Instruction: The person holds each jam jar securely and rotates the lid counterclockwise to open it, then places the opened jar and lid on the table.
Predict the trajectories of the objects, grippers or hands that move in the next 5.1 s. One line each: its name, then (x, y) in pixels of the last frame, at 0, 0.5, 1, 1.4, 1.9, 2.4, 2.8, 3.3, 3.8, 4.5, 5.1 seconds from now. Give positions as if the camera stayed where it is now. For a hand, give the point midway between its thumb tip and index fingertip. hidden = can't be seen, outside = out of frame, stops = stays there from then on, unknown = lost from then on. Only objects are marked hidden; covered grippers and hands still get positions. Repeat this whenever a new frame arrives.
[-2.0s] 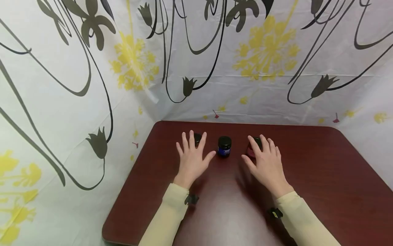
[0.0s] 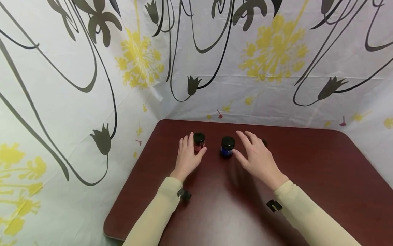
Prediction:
right hand: (239, 142) (239, 140) (234, 140) (232, 139) (230, 138) (227, 137) stops

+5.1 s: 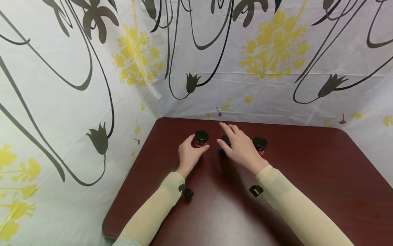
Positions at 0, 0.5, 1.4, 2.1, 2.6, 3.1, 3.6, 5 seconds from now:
small glass jam jar with red label: (200, 141) (202, 142) (203, 144) (205, 145) (207, 146) (209, 148) (211, 149) (214, 151)
black jar lid with white inside: (202, 135) (204, 137) (206, 139) (208, 140) (211, 142) (214, 144) (215, 145) (219, 147)
left hand: (207, 140) (208, 141) (209, 145) (212, 146) (215, 147) (217, 149) (218, 151) (222, 154)
right hand: (223, 132) (222, 131) (220, 132) (220, 132) (219, 134) (220, 140) (220, 143) (222, 145)

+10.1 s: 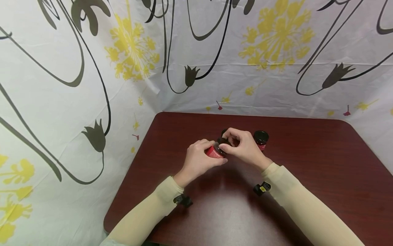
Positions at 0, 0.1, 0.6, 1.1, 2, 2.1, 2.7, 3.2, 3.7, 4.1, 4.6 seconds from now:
black jar lid with white inside: (223, 145) (223, 145) (223, 145) (222, 146) (224, 147) (224, 147) (226, 146) (228, 144) (230, 144) (231, 144) (235, 143)
right hand: (225, 144) (225, 144) (225, 145) (225, 146) (226, 147) (226, 148) (227, 147) (230, 146) (232, 144) (233, 144) (236, 144)

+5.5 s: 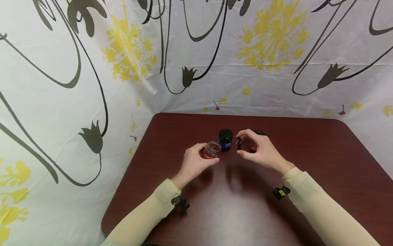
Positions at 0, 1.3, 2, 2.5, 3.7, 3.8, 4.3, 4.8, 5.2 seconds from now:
small glass jam jar with red label: (211, 150) (205, 147) (203, 146) (200, 145) (191, 142) (191, 142) (189, 143) stops
black jar lid with white inside: (239, 143) (250, 148) (260, 151) (269, 154) (290, 162) (292, 162) (302, 166) (306, 168) (307, 171)
left hand: (218, 152) (212, 149) (209, 148) (207, 147) (198, 144) (198, 144) (196, 144) stops
right hand: (241, 145) (253, 149) (261, 152) (271, 156) (290, 163) (292, 163) (302, 166) (306, 168) (307, 170)

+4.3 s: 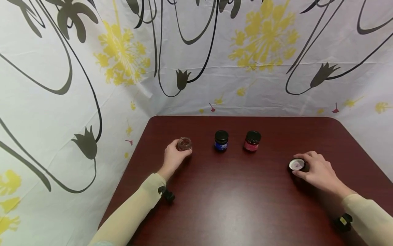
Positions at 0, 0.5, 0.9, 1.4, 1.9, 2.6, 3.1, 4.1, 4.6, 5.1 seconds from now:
black jar lid with white inside: (297, 165) (300, 167) stops
left hand: (191, 146) (190, 146) (189, 146) (189, 147) (190, 147) (188, 145) (186, 141) (186, 137) stops
right hand: (297, 165) (301, 167) (302, 168) (303, 170) (303, 171) (303, 168) (301, 162) (292, 149) (288, 145) (284, 141)

